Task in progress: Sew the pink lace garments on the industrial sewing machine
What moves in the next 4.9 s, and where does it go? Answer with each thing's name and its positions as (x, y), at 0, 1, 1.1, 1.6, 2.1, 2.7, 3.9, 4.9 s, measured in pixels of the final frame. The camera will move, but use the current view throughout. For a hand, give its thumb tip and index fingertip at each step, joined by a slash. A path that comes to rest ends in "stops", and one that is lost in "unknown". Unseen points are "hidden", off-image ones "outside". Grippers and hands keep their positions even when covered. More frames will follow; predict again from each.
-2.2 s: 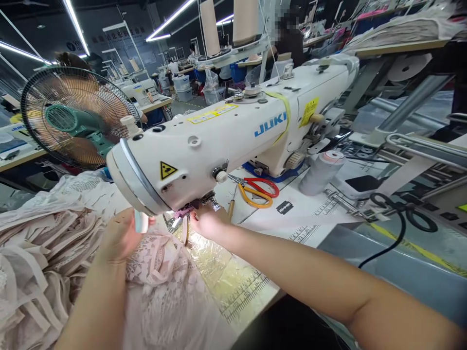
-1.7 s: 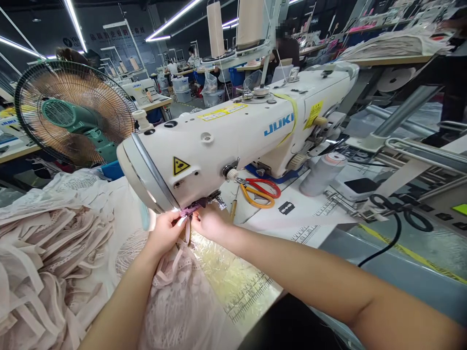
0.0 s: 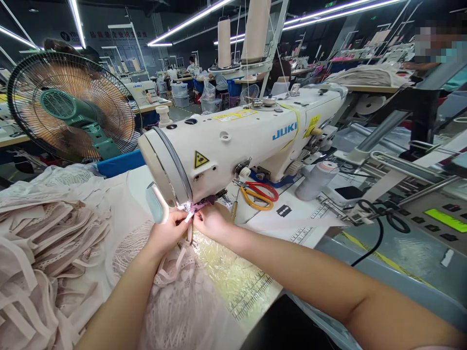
pink lace garment: (179, 292) (177, 295) (178, 296) (176, 298) (166, 296) (169, 296) (178, 283) (169, 283)
left hand: (191, 218)/(192, 223) (190, 217)/(190, 223) (189, 217)/(188, 222) (181, 216)/(180, 221) (169, 212)/(164, 225) (183, 218)/(189, 218) stops

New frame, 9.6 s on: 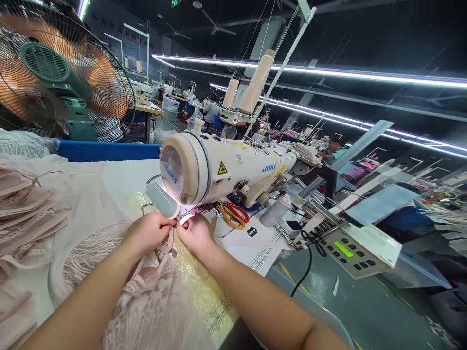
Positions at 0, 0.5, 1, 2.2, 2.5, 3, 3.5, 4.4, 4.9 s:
pink lace garment: (147, 290) (147, 290) (147, 291) (149, 294) (151, 295) (154, 297) (153, 299) (151, 300) (150, 302)

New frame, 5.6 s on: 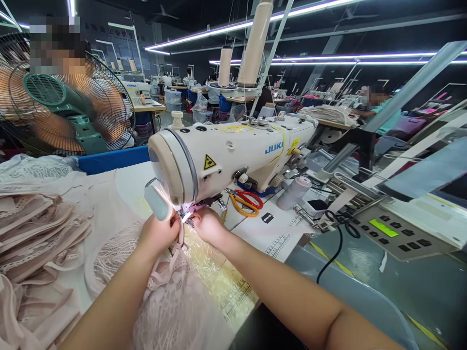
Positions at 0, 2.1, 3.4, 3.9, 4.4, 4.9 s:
pink lace garment: (171, 294) (170, 292) (165, 290) (165, 290) (160, 298) (154, 307)
left hand: (177, 220)/(175, 224) (182, 216)/(175, 227) (163, 207)/(158, 207) (139, 201)/(134, 201) (164, 227)/(162, 229) (177, 263)/(168, 276)

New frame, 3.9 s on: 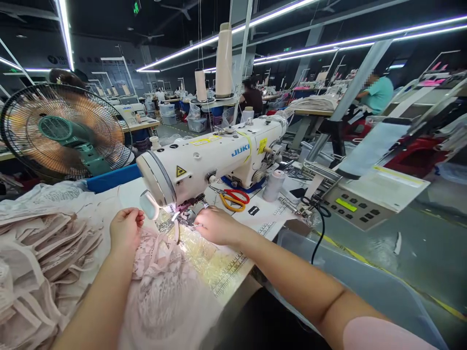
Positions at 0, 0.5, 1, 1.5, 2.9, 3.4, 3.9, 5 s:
pink lace garment: (162, 280) (162, 286) (158, 295) (157, 294) hidden hidden (141, 263) (153, 292)
red and orange scissors: (233, 199) (233, 199) (233, 199) (233, 199) (232, 198) (218, 192) stops
left hand: (139, 210)/(136, 211) (159, 228)/(159, 229) (171, 255)/(166, 266) (173, 234)/(167, 252) unknown
right hand: (200, 226)/(198, 230) (216, 230)/(211, 227) (183, 248)/(178, 250) (175, 237)/(173, 239) (244, 204)/(243, 205) (228, 191)/(226, 188) (234, 199)/(237, 196) (175, 250)/(176, 250)

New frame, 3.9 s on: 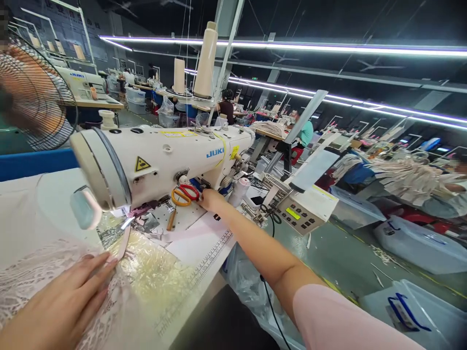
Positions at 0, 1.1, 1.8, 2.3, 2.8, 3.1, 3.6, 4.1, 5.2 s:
pink lace garment: (58, 292) (68, 336) (66, 334) (54, 311) (55, 304) (53, 328) (63, 337) (41, 321) (93, 300)
left hand: (107, 288)/(118, 262) (110, 300)/(116, 275) (111, 298)/(118, 272) (111, 296)/(118, 270) (112, 291)/(120, 264) (106, 307)/(118, 272) (99, 324)/(112, 286) (95, 326)/(113, 284) (121, 222)/(112, 229)
right hand: (201, 203)/(203, 200) (120, 267)/(121, 267) (130, 268)/(128, 270) (132, 269)/(133, 268) (202, 207)/(201, 205) (134, 273)/(135, 274) (113, 277)/(119, 276) (110, 255)/(112, 251) (178, 240)/(181, 243)

